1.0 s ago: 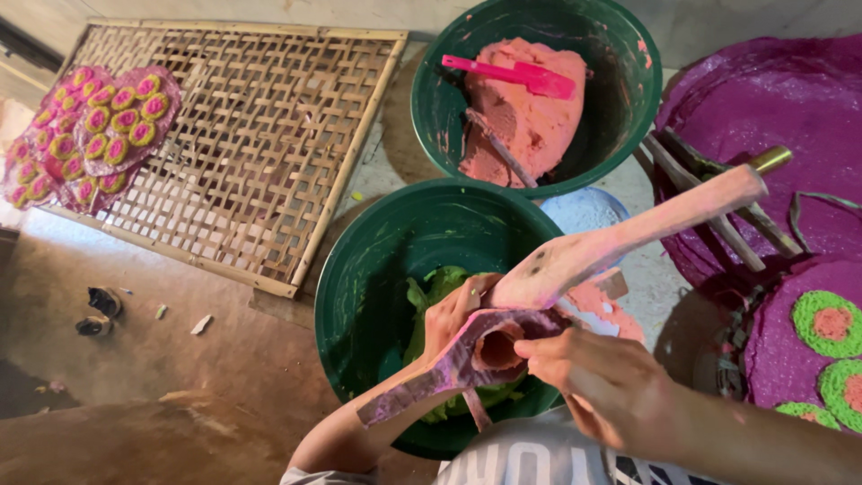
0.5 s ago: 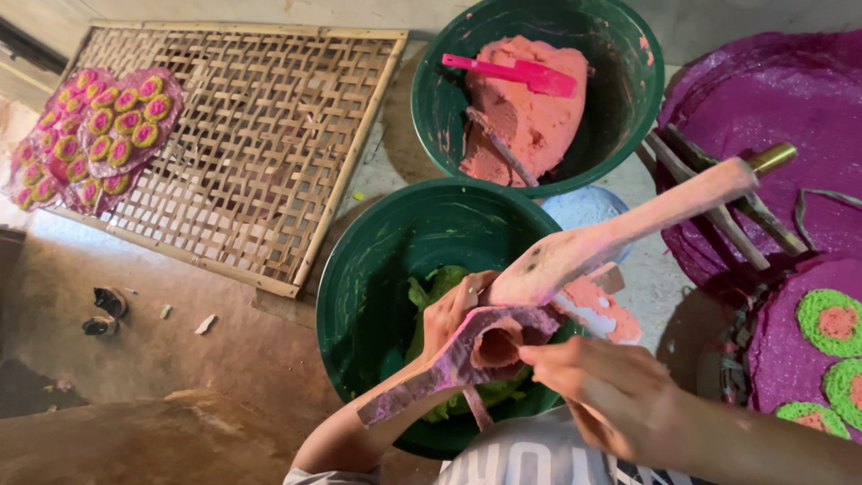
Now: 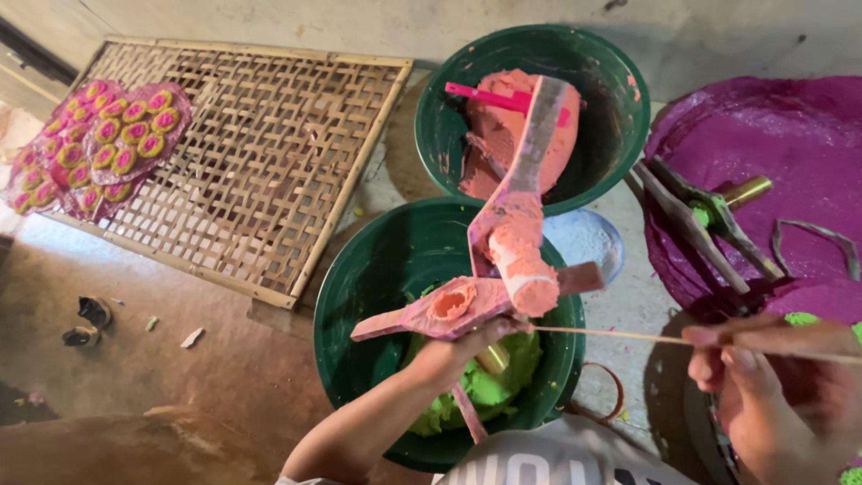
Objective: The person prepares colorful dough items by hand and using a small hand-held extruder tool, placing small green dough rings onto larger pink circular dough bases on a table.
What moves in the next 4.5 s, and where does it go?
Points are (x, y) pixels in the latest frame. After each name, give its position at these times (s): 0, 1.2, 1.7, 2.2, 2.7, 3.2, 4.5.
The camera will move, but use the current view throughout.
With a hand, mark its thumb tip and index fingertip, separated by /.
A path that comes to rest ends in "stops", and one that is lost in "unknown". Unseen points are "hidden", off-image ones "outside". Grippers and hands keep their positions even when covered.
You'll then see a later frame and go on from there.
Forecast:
wooden hand-held dough extruder press: (488, 276) (508, 280) (541, 360) (541, 363) (544, 348) (537, 343) (535, 343)
thin wooden skewer stick: (680, 341) (729, 313) (713, 352) (696, 395) (676, 443) (531, 380) (525, 379)
left hand: (503, 331)/(511, 314) (525, 333)/(532, 308) (530, 365)/(533, 311) (528, 363)/(530, 315) (532, 373)/(528, 305) (530, 373)/(526, 298) (528, 364)/(522, 299)
right hand: (747, 357)/(746, 353) (779, 311)/(780, 307) (808, 325)/(783, 348) (825, 335)/(802, 347) (657, 439)/(650, 406) (579, 443)/(553, 417) (559, 429)/(556, 416)

